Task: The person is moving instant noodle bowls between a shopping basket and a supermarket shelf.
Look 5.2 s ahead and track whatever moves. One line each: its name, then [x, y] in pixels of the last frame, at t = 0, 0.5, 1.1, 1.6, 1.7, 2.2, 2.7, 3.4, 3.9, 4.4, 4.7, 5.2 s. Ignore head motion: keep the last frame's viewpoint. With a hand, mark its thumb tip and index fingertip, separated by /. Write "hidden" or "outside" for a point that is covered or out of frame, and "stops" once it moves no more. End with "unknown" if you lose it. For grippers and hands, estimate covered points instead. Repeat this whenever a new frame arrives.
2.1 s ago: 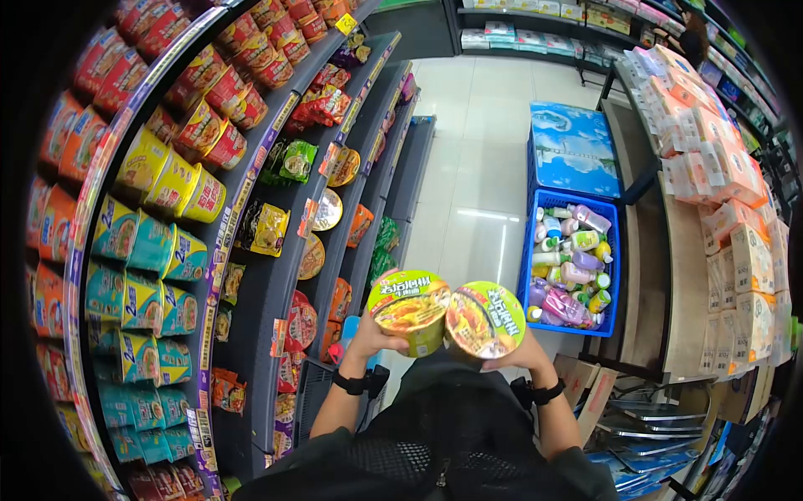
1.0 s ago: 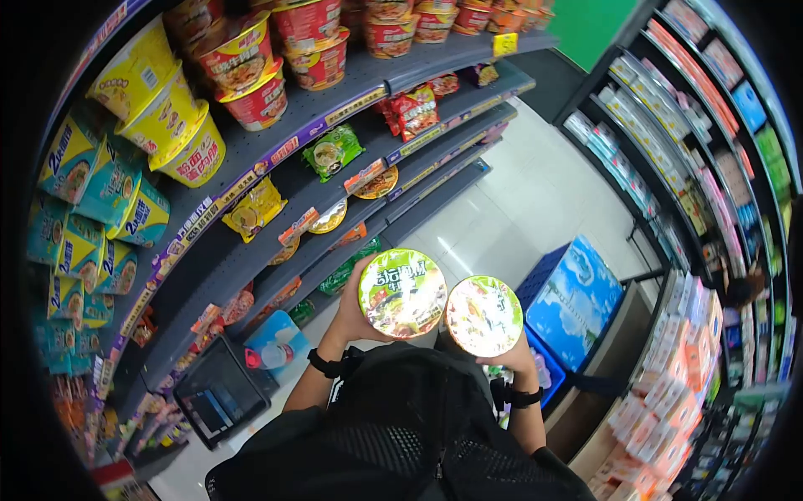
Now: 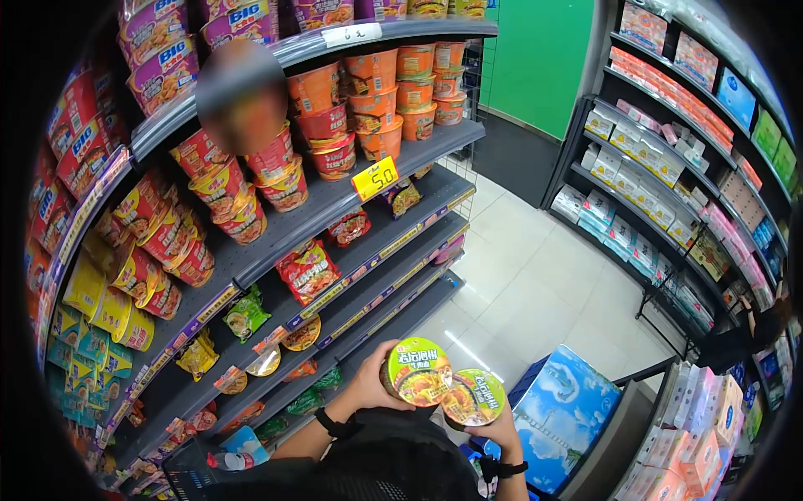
green instant noodle bowl: [417, 372] [376, 320] [360, 307] [365, 373] [386, 369] [479, 349] [474, 358] outside outside outside outside outside
green instant noodle bowl: [472, 398] [523, 384] [415, 276] [398, 313] [405, 311] [456, 302] [436, 319] [399, 481] outside outside outside outside
left hand: [414, 403]/[403, 340] [389, 337]/[363, 306] [370, 321]/[342, 297] [387, 369]/[345, 382] [410, 364]/[366, 383] [502, 333]/[463, 369] [500, 340]/[458, 381] outside outside outside outside outside
right hand: [463, 429]/[480, 379] [511, 399]/[530, 378] [425, 294]/[414, 265] [425, 314]/[383, 307] [431, 312]/[387, 307] [483, 295]/[440, 306] [470, 315]/[427, 324] [428, 473]/[384, 482] outside outside outside outside

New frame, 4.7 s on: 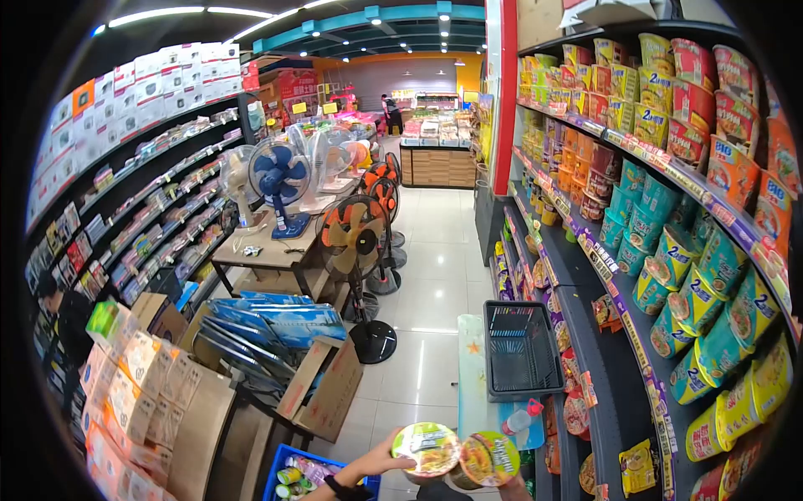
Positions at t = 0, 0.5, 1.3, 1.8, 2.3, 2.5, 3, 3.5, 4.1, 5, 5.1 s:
green instant noodle bowl: [425, 451] [418, 383] [367, 282] [399, 238] [409, 238] [431, 206] [457, 180] [472, 168] [464, 153] [518, 133] [522, 130]
green instant noodle bowl: [487, 460] [477, 382] [407, 276] [454, 244] [469, 233] [469, 216] [480, 186] [491, 179] [479, 156] [531, 141] [535, 138]
left hand: [416, 460]/[414, 430] [414, 391]/[409, 367] [360, 284]/[363, 281] [387, 233]/[398, 238] [406, 232]/[403, 236] [426, 204]/[427, 203] [450, 173]/[454, 180] [467, 170]/[472, 169] [459, 155]/[465, 154] [512, 135]/[518, 132] [515, 131]/[521, 131]
right hand: [477, 485]/[483, 440] [489, 394]/[479, 370] [410, 281]/[417, 272] [457, 246]/[460, 244] [477, 237]/[474, 235] [476, 217]/[476, 217] [480, 187]/[483, 189] [486, 180]/[493, 181] [474, 157]/[483, 158] [521, 141]/[534, 140] [524, 138]/[537, 137]

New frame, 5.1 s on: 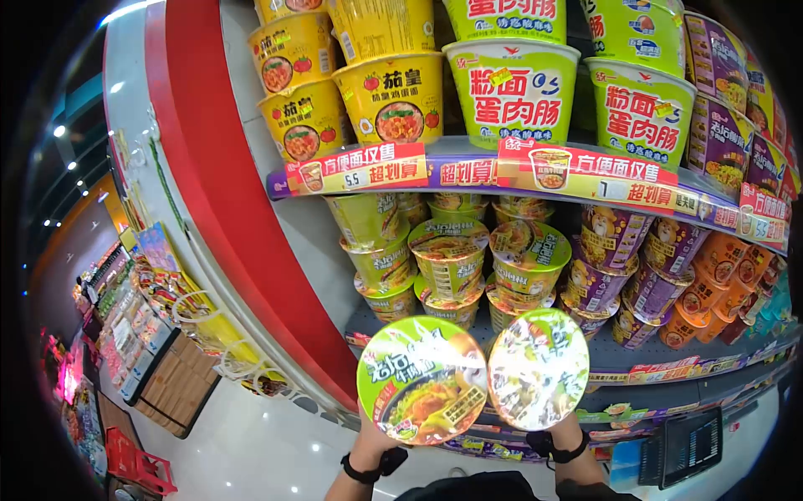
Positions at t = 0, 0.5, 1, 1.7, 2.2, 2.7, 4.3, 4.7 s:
green instant noodle bowl: [422, 381] [525, 376] [617, 480] [681, 500] [678, 484] [714, 431] [674, 448] [674, 448]
green instant noodle bowl: [538, 369] [596, 429] outside outside outside hidden [683, 449] [674, 456]
left hand: [427, 423]/[406, 378] [482, 384]/[510, 361] [595, 479]/[621, 451] outside/[683, 493] [680, 487]/[677, 470] [718, 427]/[707, 426] outside outside
right hand: [494, 409]/[505, 348] [558, 446]/[596, 407] outside unknown

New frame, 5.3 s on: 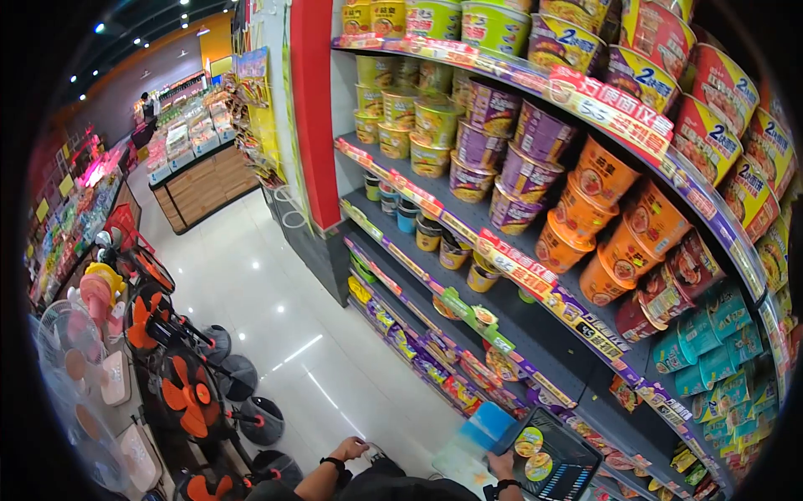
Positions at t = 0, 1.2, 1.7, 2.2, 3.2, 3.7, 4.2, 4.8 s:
green instant noodle bowl: [399, 106] [399, 106] [399, 106] [397, 90] [373, 162] [442, 270] [466, 392] [556, 447]
green instant noodle bowl: [435, 121] [435, 121] [435, 121] [435, 121] [407, 178] [446, 339] [445, 456] [523, 495]
left hand: [369, 443]/[363, 441] [334, 274]/[331, 269] [397, 113]/[379, 82] [388, 103]/[374, 79] [353, 166]/[363, 140] [410, 268]/[449, 243] [445, 376]/[483, 384] [567, 428]/[572, 434]
right hand: [488, 449]/[506, 449] [437, 362]/[439, 362] [397, 242]/[403, 233] [405, 117]/[425, 100] [371, 159]/[428, 155] [407, 322]/[471, 345] [448, 460]/[468, 467] [533, 494]/[532, 489]

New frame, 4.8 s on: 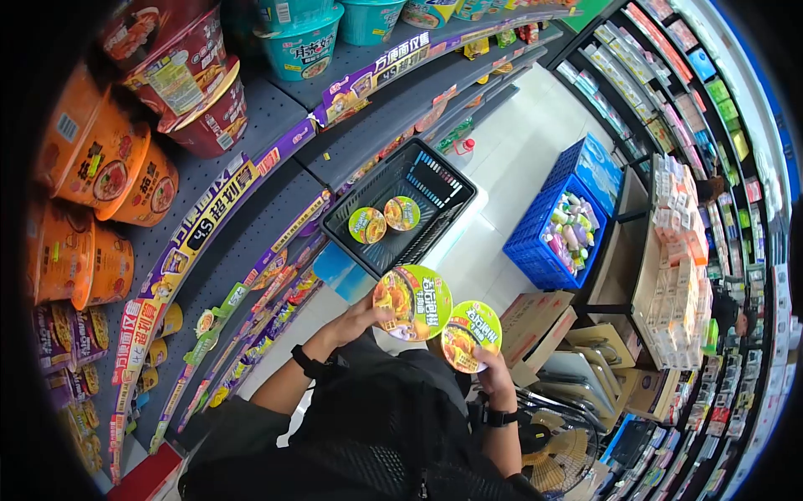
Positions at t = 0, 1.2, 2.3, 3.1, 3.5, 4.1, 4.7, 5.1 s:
green instant noodle bowl: [412, 302] [421, 379] [413, 367] [427, 366] [432, 310] [417, 250] [414, 263] [415, 264]
green instant noodle bowl: [470, 336] [413, 225] [420, 203] stops
left hand: [390, 313]/[398, 282] [423, 384]/[412, 376] [417, 366]/[406, 361] [433, 364]/[421, 359] [437, 313]/[411, 307] [437, 335]/[423, 337] [465, 376]/[453, 381] [477, 378]/[463, 385]
right hand: [474, 344]/[465, 329] [416, 209]/[414, 220] [424, 189]/[422, 199] [428, 210]/[427, 208] [445, 256]/[429, 259] [420, 248]/[415, 243] [421, 259]/[416, 238] [425, 260]/[416, 249]

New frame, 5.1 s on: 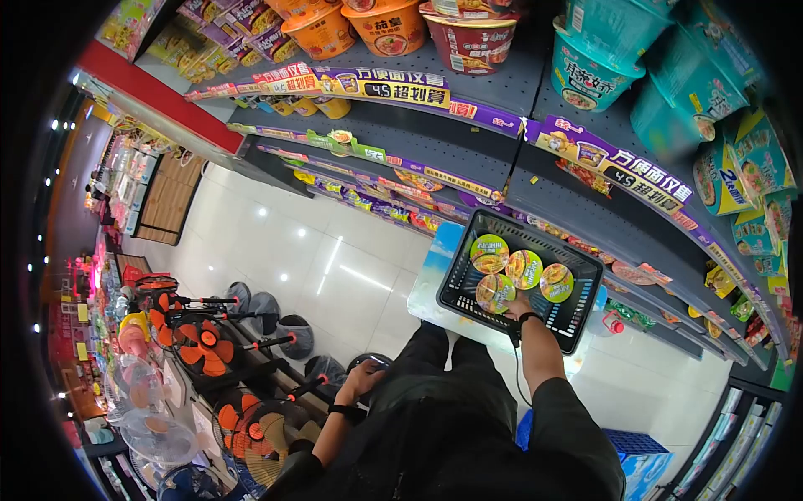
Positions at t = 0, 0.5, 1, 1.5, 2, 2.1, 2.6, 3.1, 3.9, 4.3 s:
left hand: [384, 369]/[377, 359] [383, 367]/[375, 357] [373, 365]/[366, 351] [348, 346]/[347, 333] [312, 329]/[314, 324] [293, 315]/[298, 314] [266, 332]/[273, 337] [255, 288]/[260, 290] [161, 83]/[148, 83] [169, 62]/[155, 62]
right hand: [498, 296]/[507, 284] [511, 287]/[518, 287] [485, 328]/[497, 321] [456, 338]/[486, 322] [405, 327]/[420, 311] [375, 305]/[381, 295] [341, 234]/[346, 236] [350, 240]/[353, 235] [270, 165]/[279, 161] [278, 176]/[295, 178]

